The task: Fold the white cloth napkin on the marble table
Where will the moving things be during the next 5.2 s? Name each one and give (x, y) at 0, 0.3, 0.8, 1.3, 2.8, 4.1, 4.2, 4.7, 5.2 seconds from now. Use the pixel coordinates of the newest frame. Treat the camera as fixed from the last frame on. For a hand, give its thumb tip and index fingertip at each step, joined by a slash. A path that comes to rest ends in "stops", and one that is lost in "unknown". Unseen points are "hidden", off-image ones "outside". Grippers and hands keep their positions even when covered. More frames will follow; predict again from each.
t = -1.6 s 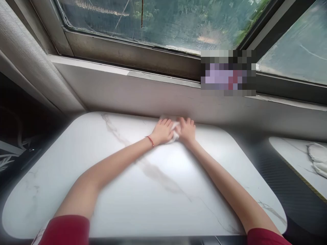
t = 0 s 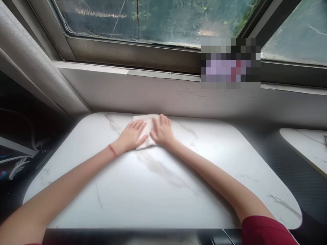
folded white cloth napkin: (148, 131) (144, 127) (143, 127) (109, 184) (111, 123) (161, 137) (163, 133) (168, 129) (166, 128)
left hand: (148, 135)/(147, 124) (144, 130)/(143, 121) (143, 131)/(142, 121) (107, 189)/(108, 168) (111, 124)/(108, 114) (160, 132)/(159, 122) (164, 127)/(163, 119) (167, 122)/(167, 116) (167, 122)/(164, 114)
right hand: (152, 130)/(153, 119) (148, 125)/(148, 116) (148, 125)/(148, 116) (114, 176)/(113, 154) (115, 122)/(114, 114) (162, 132)/(159, 121) (166, 128)/(164, 118) (171, 123)/(169, 115) (171, 123)/(169, 116)

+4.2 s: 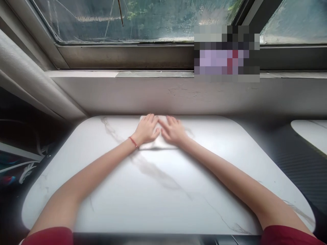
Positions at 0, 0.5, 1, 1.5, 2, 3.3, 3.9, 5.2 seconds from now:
folded white cloth napkin: (158, 134) (163, 129) (162, 129) (169, 146) (205, 190) (203, 127) (237, 164) (204, 159)
left hand: (158, 128)/(158, 119) (162, 122)/(162, 116) (162, 123)/(159, 115) (171, 139)/(164, 128) (209, 199)/(200, 164) (209, 123)/(208, 120) (247, 164)/(248, 155) (211, 160)/(213, 151)
right hand: (161, 129)/(158, 118) (167, 123)/(164, 115) (167, 123)/(164, 116) (177, 141)/(172, 132) (215, 185)/(207, 166) (210, 121)/(206, 116) (252, 163)/(244, 150) (214, 158)/(210, 145)

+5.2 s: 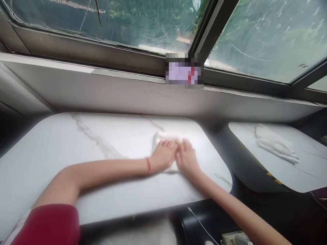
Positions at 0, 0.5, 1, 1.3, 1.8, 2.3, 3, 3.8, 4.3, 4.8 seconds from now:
folded white cloth napkin: (171, 152) (145, 143) (132, 124) (131, 124) (122, 177) (99, 138) (82, 130) (45, 197) (35, 162) (84, 130)
left hand: (175, 153)/(177, 145) (148, 142)/(150, 137) (133, 122)/(135, 119) (132, 123)/(135, 119) (122, 173)/(127, 162) (98, 139)/(104, 132) (82, 129)/(86, 124) (46, 192)/(59, 176) (40, 155)/(45, 150) (86, 125)/(86, 121)
right hand: (177, 151)/(175, 141) (150, 140)/(150, 132) (136, 120)/(137, 117) (136, 120)/(137, 117) (126, 172)/(128, 158) (102, 137)/(103, 124) (86, 129)/(87, 118) (50, 193)/(59, 166) (44, 161)/(49, 142) (89, 128)/(88, 118)

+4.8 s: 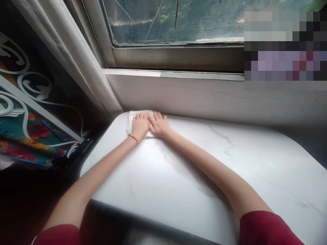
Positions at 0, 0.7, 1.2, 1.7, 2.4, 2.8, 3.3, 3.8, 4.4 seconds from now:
folded white cloth napkin: (144, 125) (149, 123) (155, 135) (193, 163) (195, 127) (197, 128) (219, 154) (257, 179) (262, 138)
left hand: (146, 121)/(145, 117) (151, 116)/(147, 110) (159, 131)/(153, 125) (200, 158)/(197, 145) (202, 120)/(197, 117) (201, 120)/(197, 116) (228, 151)/(219, 141) (273, 183)/(265, 161) (272, 137)/(264, 126)
right hand: (149, 123)/(147, 114) (153, 120)/(152, 112) (161, 136)/(160, 125) (202, 163)/(198, 143) (205, 125)/(200, 116) (204, 124)/(200, 116) (230, 153)/(221, 139) (277, 179)/(266, 158) (275, 136)/(266, 125)

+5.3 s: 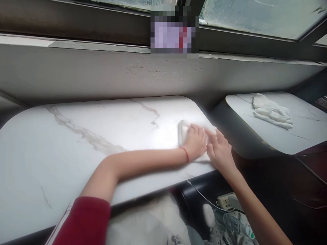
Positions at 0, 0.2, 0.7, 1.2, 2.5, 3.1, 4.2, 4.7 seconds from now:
folded white cloth napkin: (198, 141) (200, 143) (160, 113) (152, 108) (125, 115) (121, 112) (35, 180) (50, 128)
left hand: (206, 142)/(202, 128) (206, 145)/(204, 132) (163, 114)/(160, 105) (153, 106)/(152, 100) (125, 114)/(125, 105) (120, 109)/(118, 99) (28, 167)/(30, 149) (43, 118)/(44, 111)
right hand: (209, 142)/(205, 129) (208, 145)/(205, 131) (166, 113)/(164, 105) (157, 106)/(156, 99) (129, 114)/(127, 103) (124, 109)/(124, 100) (40, 176)/(24, 152) (47, 125)/(44, 111)

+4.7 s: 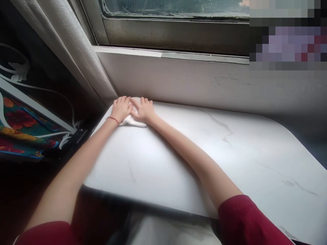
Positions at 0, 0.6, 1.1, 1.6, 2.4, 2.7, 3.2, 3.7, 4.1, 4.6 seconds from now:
folded white cloth napkin: (131, 114) (136, 117) (179, 176) (204, 121) (207, 118) (219, 143) (272, 156) (260, 125) (262, 129) outside
left hand: (130, 105)/(131, 99) (137, 111)/(135, 103) (179, 162)/(179, 141) (206, 113)/(200, 107) (209, 110)/(203, 105) (224, 136)/(215, 123) (278, 153)/(270, 133) (269, 119)/(260, 111) (270, 125)/(262, 115) outside
right hand: (132, 110)/(132, 100) (139, 117)/(139, 106) (183, 175)/(177, 149) (208, 119)/(203, 108) (212, 114)/(206, 106) (227, 139)/(217, 126) (280, 152)/(268, 136) (274, 120)/(261, 112) (275, 126)/(263, 116) outside

